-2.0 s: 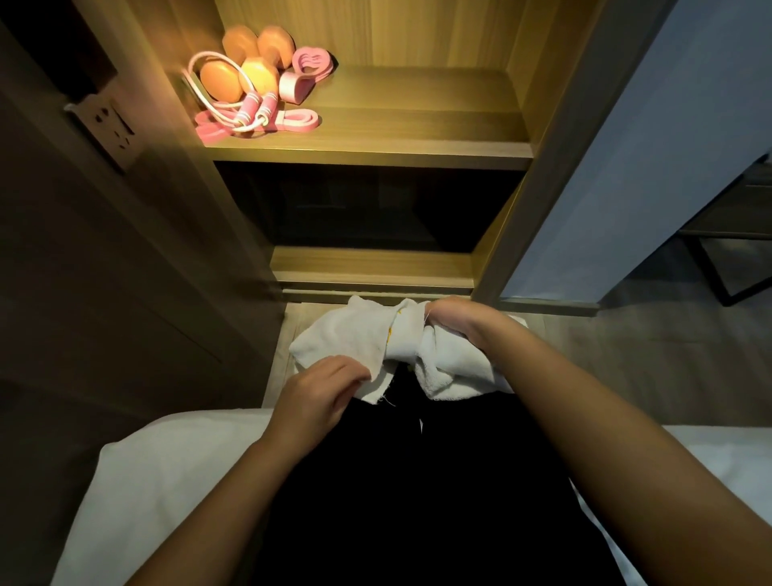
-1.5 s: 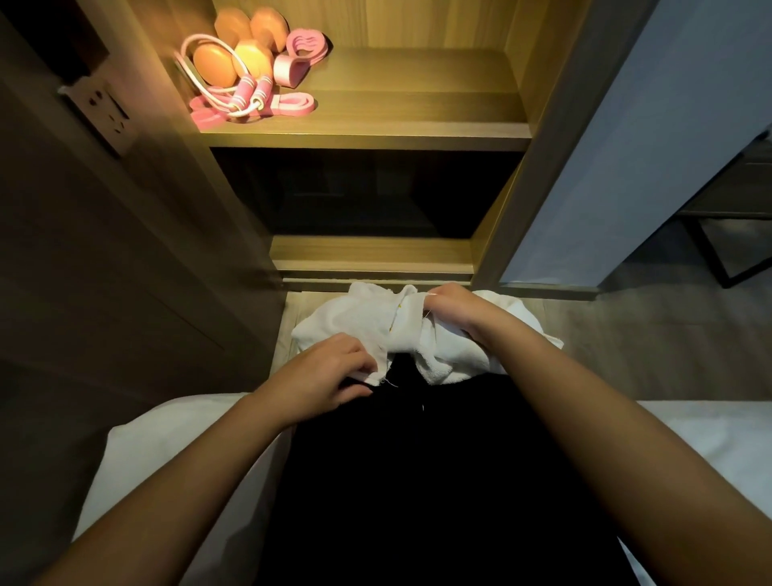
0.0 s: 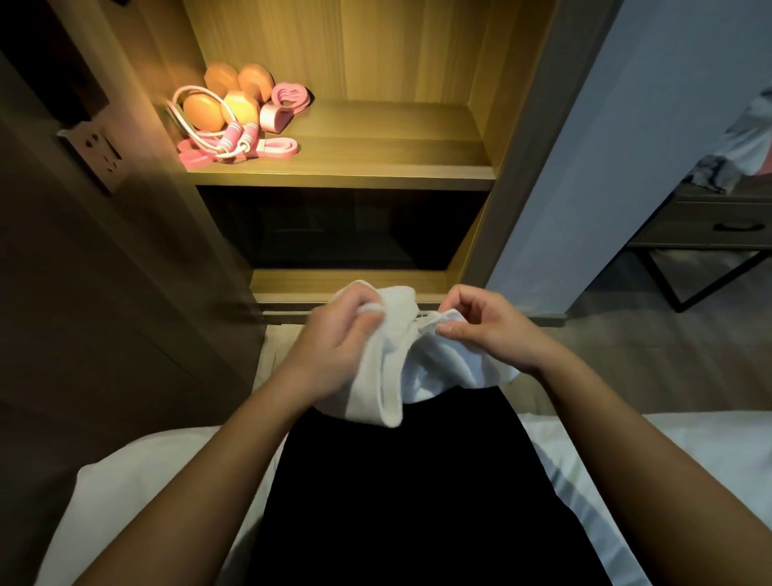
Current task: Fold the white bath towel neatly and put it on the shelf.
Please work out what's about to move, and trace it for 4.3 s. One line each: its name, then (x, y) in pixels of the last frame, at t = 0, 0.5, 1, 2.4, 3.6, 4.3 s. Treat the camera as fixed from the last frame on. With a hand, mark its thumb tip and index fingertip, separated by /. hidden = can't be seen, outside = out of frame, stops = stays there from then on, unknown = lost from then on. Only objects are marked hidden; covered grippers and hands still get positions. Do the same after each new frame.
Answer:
white bath towel: (398, 356) (397, 378) (399, 388) (396, 248) (411, 235) (403, 211)
left hand: (380, 306)/(383, 314) (430, 340)/(420, 365) (428, 342)/(435, 359) (177, 175)/(162, 171) (411, 74)/(396, 62) (311, 279)/(312, 261)
right hand: (433, 326)/(438, 321) (451, 339)/(454, 334) (440, 354)/(443, 349) (616, 180)/(624, 198) (399, 114)/(394, 83) outside

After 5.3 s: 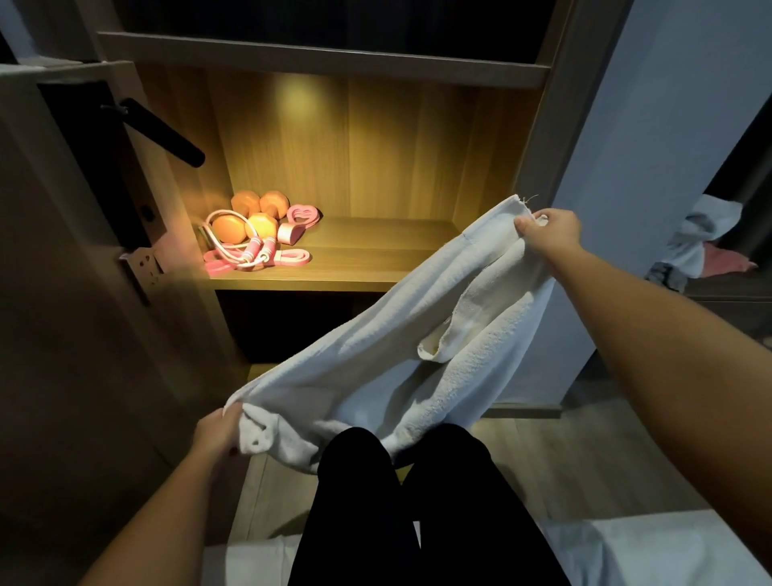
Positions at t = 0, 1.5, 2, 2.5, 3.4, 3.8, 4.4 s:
white bath towel: (416, 350) (430, 353) (446, 341) (450, 339) (441, 336) (428, 341) (408, 328)
left hand: (240, 403)/(245, 416) (220, 397)/(215, 394) (394, 285)/(389, 256) (437, 244)/(433, 246) (452, 243)/(459, 245) (437, 258)/(442, 249) (366, 190)/(369, 196)
right hand: (518, 217)/(523, 221) (510, 226)/(512, 230) (418, 235)/(420, 237) (446, 241)/(447, 242) (454, 215)/(451, 206) (452, 257)/(445, 253) (466, 378)/(470, 371)

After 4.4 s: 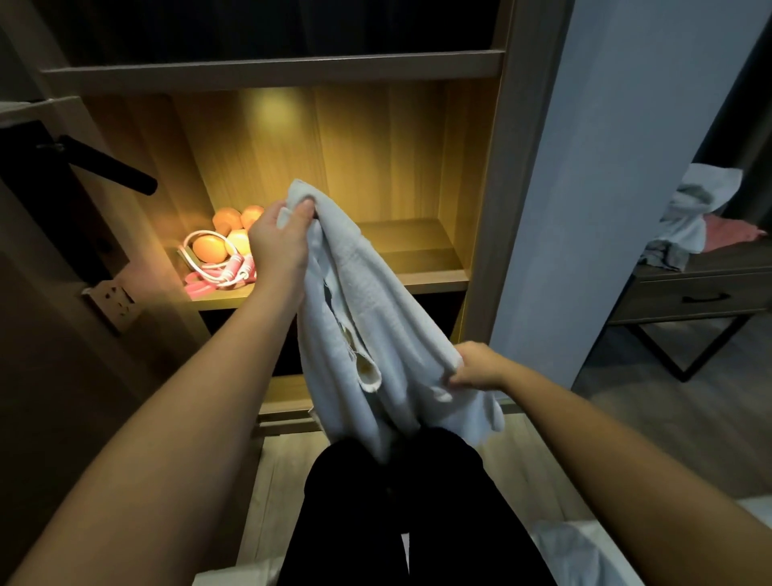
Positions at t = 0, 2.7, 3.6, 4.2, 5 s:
white bath towel: (374, 338) (362, 354) (356, 344) stops
left hand: (309, 203)/(312, 208) (257, 216)/(271, 219) (258, 212)/(275, 217) (252, 214)/(270, 218) (251, 214)/(264, 217)
right hand: (445, 383)/(450, 376) (533, 448)/(527, 450) (477, 461)/(484, 454) (529, 478)/(535, 485) (517, 470)/(513, 456)

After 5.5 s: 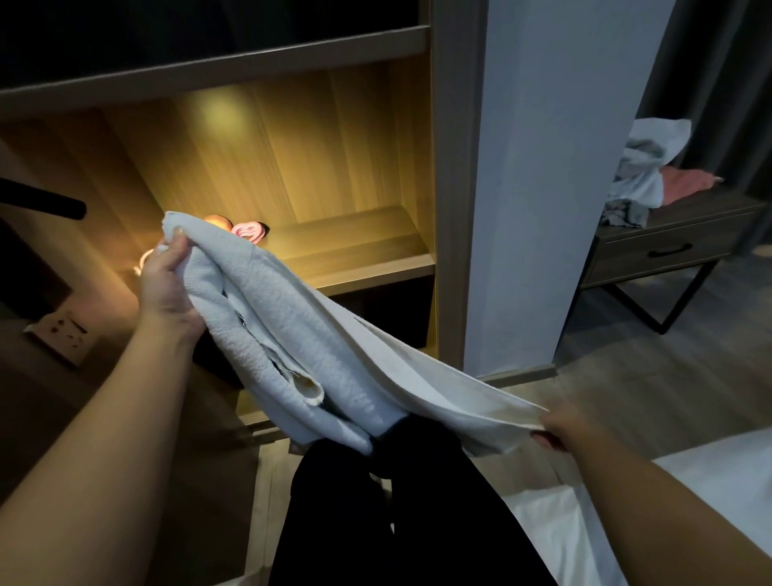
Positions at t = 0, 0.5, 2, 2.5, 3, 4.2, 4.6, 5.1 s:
white bath towel: (320, 350) (331, 348) (345, 396) (353, 426) (336, 408) (356, 410) (350, 355) (331, 323)
left hand: (189, 228)/(207, 229) (205, 221)/(222, 223) (354, 324)/(351, 331) (357, 387)/(354, 369) (360, 431)/(367, 420) (265, 407)/(267, 396) (136, 309)/(120, 318) (68, 246)/(69, 257)
right hand: (537, 432)/(536, 435) (546, 414)/(536, 414) (356, 320)/(346, 313) (366, 401)/(361, 390) (374, 425)/(366, 419) (454, 339)/(452, 335) (544, 230)/(550, 236) (561, 170)/(570, 178)

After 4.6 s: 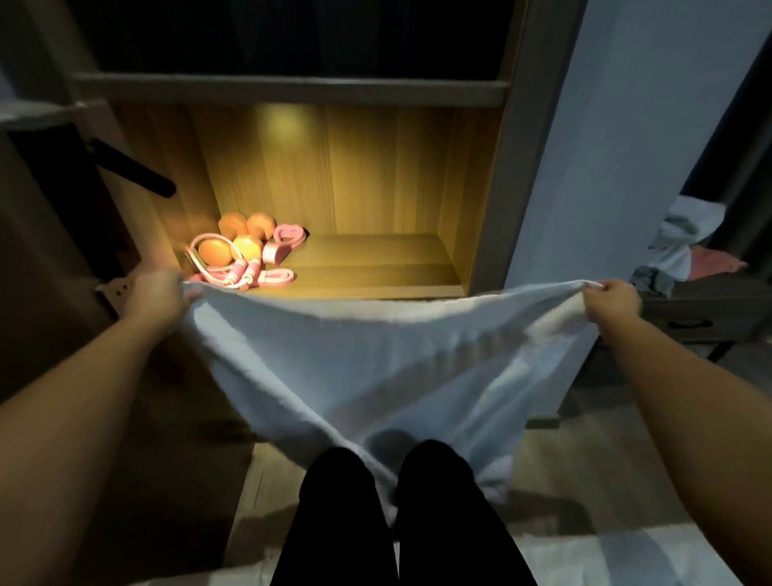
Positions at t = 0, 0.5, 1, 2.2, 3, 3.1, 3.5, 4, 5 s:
white bath towel: (386, 369) (376, 334) (367, 356) (434, 454) (395, 507) (388, 503) (387, 482) (389, 487) (412, 566)
left hand: (200, 289)/(184, 295) (162, 223)/(156, 232) (143, 208)/(146, 218) (387, 243)/(418, 251) (409, 394)/(385, 349) (389, 397)/(380, 374) (384, 399)/(396, 373) (379, 399)/(386, 370) (383, 467)/(388, 454)
right hand: (584, 285)/(588, 291) (610, 233)/(615, 242) (600, 223)/(595, 231) (428, 272)/(408, 284) (405, 386)/(407, 395) (399, 390)/(405, 392) (389, 394)/(388, 380) (390, 388)/(384, 363) (387, 408)/(379, 403)

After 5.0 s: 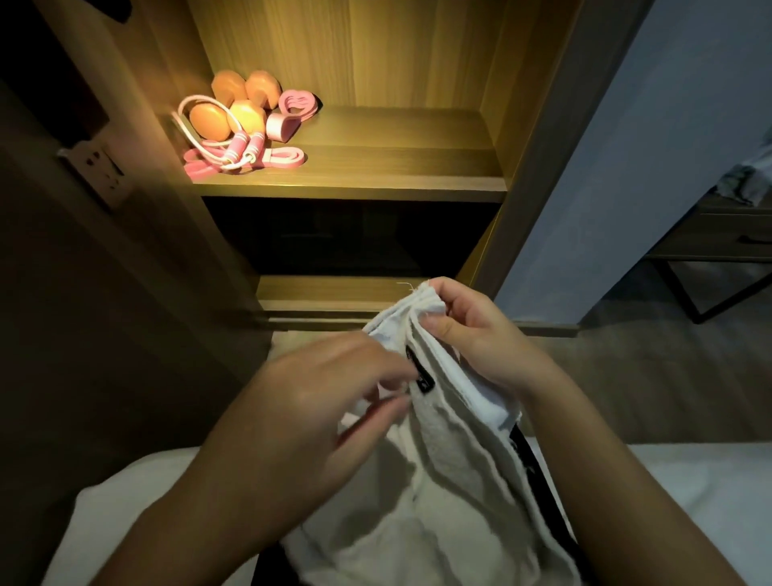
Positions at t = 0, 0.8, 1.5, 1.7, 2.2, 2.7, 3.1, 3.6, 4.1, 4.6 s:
white bath towel: (434, 483) (448, 485) (448, 179) (443, 175) (421, 202) (461, 190) (486, 182) (462, 174) (497, 120) (521, 145)
left hand: (414, 395)/(419, 378) (443, 533)/(443, 527) (270, 118)/(287, 130) (272, 116)/(280, 132) (305, 101)/(303, 86) (286, 176)/(280, 155) (329, 195)/(330, 181) (316, 12)/outside outside/(366, 1) (442, 43)/(488, 71)
right hand: (415, 316)/(406, 310) (437, 359)/(429, 350) outside outside outside outside outside outside outside outside

